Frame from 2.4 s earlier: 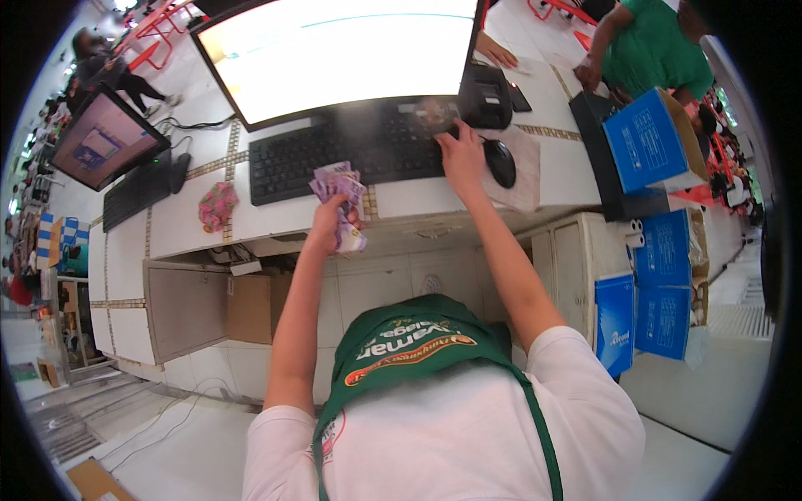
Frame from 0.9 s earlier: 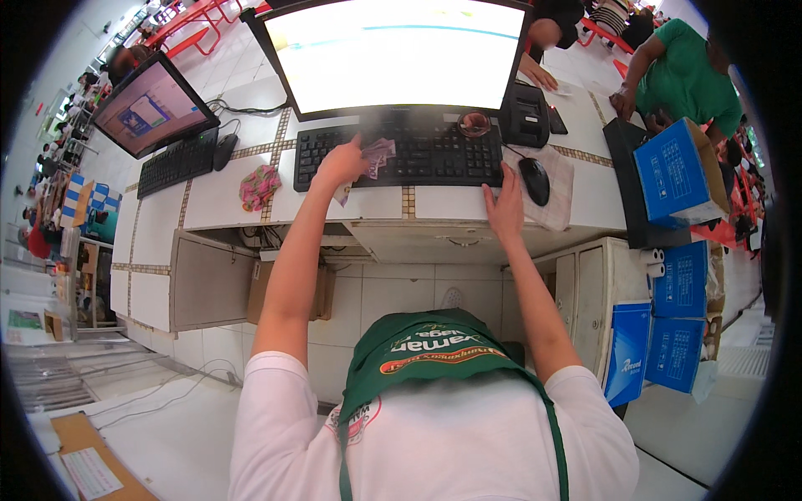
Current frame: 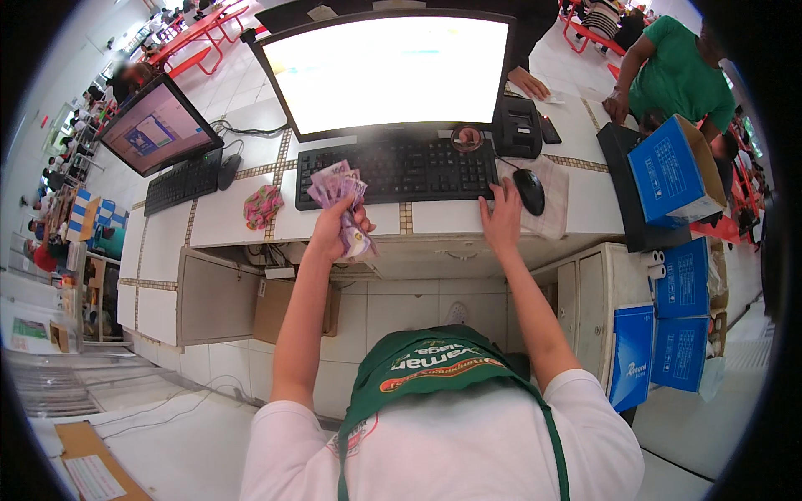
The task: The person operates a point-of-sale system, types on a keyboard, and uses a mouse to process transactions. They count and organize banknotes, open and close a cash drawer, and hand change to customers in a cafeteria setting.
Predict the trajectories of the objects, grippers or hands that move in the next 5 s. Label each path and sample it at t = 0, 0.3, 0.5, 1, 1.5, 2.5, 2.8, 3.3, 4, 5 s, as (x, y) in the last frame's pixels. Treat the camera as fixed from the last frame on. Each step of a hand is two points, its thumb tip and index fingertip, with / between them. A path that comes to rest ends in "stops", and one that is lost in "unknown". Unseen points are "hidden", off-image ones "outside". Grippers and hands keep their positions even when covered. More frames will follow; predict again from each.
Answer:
bunch of purple banknotes: (342, 204) (345, 225) (340, 230) (337, 285) (355, 294) (438, 285) (436, 280) (443, 284) (432, 258) (432, 258)
white wooden cash drawer: (456, 254) (456, 254) (456, 254) (460, 253) (460, 283) (454, 301) stops
left hand: (352, 193)/(360, 202) (347, 211)/(357, 212) (345, 215)/(355, 212) (342, 272)/(352, 272) (363, 287)/(369, 285) (425, 289)/(427, 285) (425, 280)/(427, 278) (427, 275)/(442, 292) (345, 304)/(351, 300) (365, 310)/(384, 317)
right hand: (481, 199)/(495, 183) (481, 197)/(497, 180) (480, 195)/(496, 179) (463, 263)/(466, 249) (463, 351)/(465, 336) (444, 267)/(447, 262) (446, 268)/(445, 264) (444, 261)/(444, 259) (405, 302)/(401, 299) (388, 314)/(390, 310)

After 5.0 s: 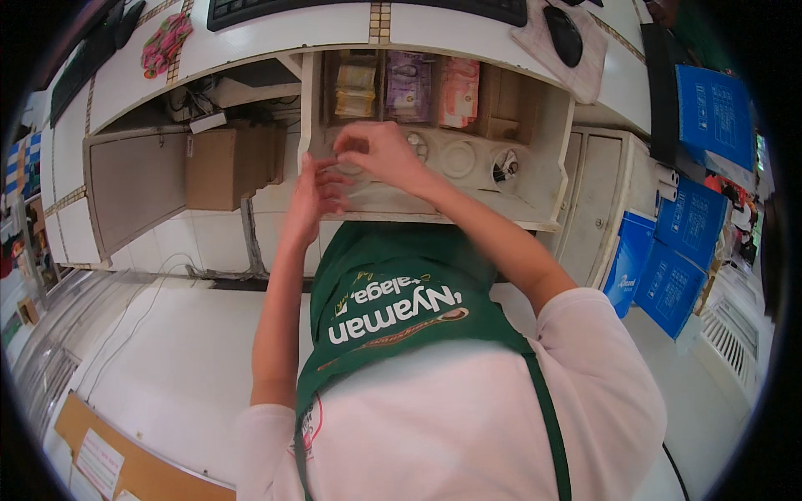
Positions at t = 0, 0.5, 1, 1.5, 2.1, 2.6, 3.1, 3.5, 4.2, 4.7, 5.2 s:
small bunch of coins: hidden hidden hidden hidden hidden (418, 107) (549, 4) (613, 4) outside outside outside
small bunch of brass and silver coins: hidden hidden hidden hidden hidden (432, 109) (616, 41) (610, 17) (607, 5) (609, 4) (619, 1)
left hand: (312, 155)/(338, 163) (405, 162)/(404, 163) (399, 161)/(400, 162) (401, 157)/(402, 157) (355, 145)/(358, 151) (424, 109)/(422, 117) outside/(536, 1) (613, 2)/outside outside outside (646, 18)/(661, 18)
right hand: (344, 159)/(346, 154) (507, 126)/(504, 123) (504, 129)/(500, 127) (487, 132)/(482, 125) (406, 160)/(403, 155) (428, 114)/(428, 107) (612, 40)/(618, 29) (609, 16)/(612, 14) (607, 8)/(607, 5) (604, 6)/(611, 1) (564, 38)/(578, 25)

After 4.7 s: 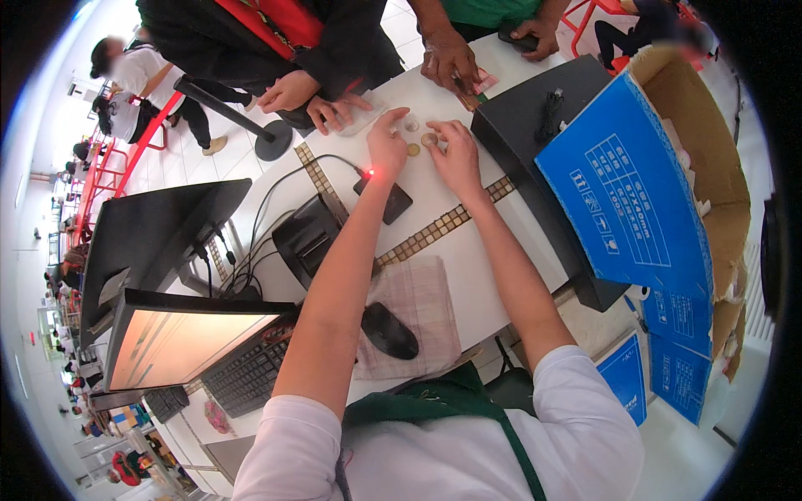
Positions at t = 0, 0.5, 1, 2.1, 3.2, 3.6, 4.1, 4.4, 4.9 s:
black computer mouse: (390, 332) (390, 332) (382, 312) (388, 327) stops
small bunch of coins: (411, 125) (387, 152) (387, 152) hidden hidden hidden hidden hidden hidden
white paper receipt: hidden hidden hidden hidden hidden (324, 225) (306, 191) (327, 167) (327, 167)
white paper receipt: hidden hidden hidden hidden hidden hidden hidden (323, 227) (384, 140)
left hand: (395, 136)/(404, 110) (427, 207)/(440, 172) (319, 377)/(322, 368) (298, 370)/(264, 357) (289, 369)/(261, 361) (290, 369)/(263, 360) stops
right hand: (431, 143)/(430, 126) (401, 310)/(403, 277) (385, 340)/(373, 310) (332, 249)/(325, 212) (333, 234)/(311, 210) (337, 230)/(319, 212) (298, 205)/(297, 198) (325, 223)/(322, 216) (378, 109)/(375, 105)

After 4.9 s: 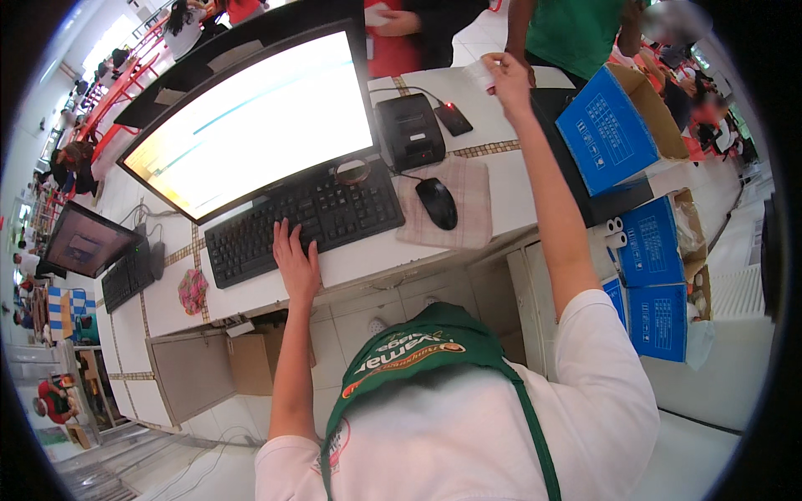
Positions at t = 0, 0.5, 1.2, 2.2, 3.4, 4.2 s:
right hand: (487, 57)/(483, 56) (578, 85)/(584, 79) (439, 213)/(432, 189) (441, 212)/(434, 188) (397, 192)/(393, 186) (372, 210)/(365, 203)

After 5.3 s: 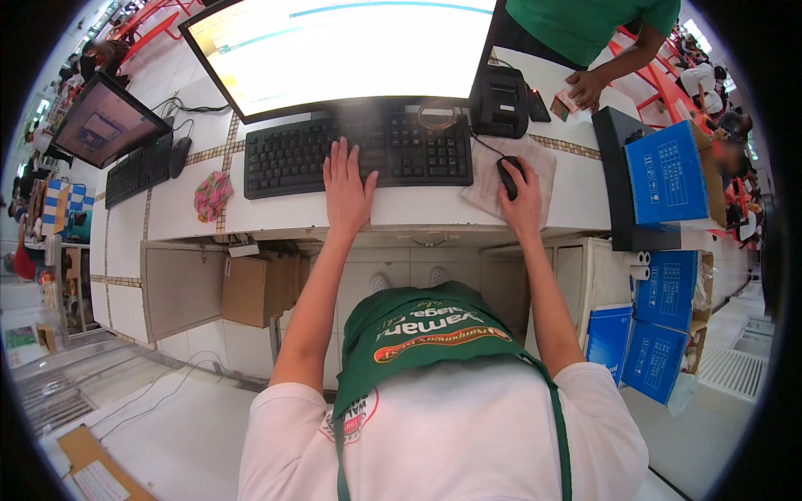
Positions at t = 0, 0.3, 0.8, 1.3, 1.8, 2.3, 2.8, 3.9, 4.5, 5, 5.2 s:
right hand: (503, 186)/(506, 162) (503, 186)/(504, 163) (503, 185)/(505, 162) (469, 141)/(465, 131) (466, 153)/(466, 137) (441, 166)/(439, 158) (445, 182)/(444, 176) (501, 189)/(506, 159) (500, 188)/(500, 160) stops

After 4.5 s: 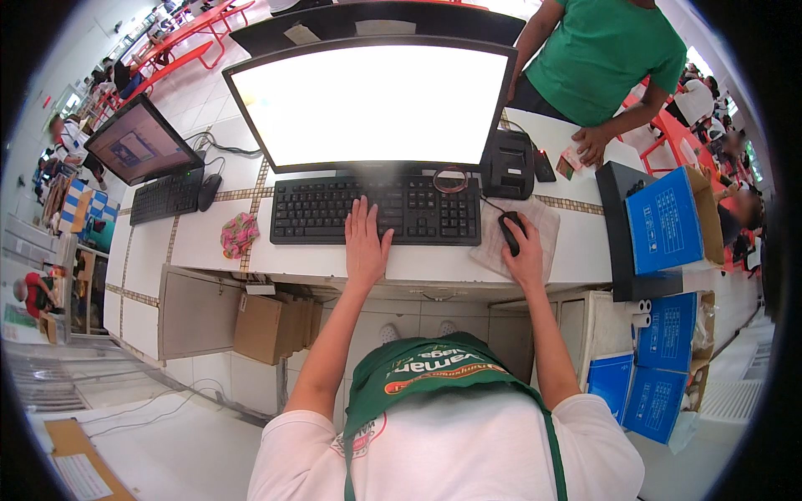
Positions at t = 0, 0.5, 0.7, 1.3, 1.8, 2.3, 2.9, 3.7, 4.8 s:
folded red banknote: (571, 158) (571, 158) (571, 158) (571, 158) (569, 160) (565, 174) (567, 181) (580, 183) hidden
small brown card: (565, 168) (565, 168) (565, 168) (565, 168) (562, 168) (562, 188) (569, 194) stops
right hand: (506, 247)/(507, 220) (507, 246)/(508, 219) (507, 246)/(506, 220) (545, 214)/(553, 200) (564, 156)/(580, 168) (552, 172)/(567, 167) (562, 179)/(572, 173) (574, 178)/(582, 179) (472, 237)/(468, 229)

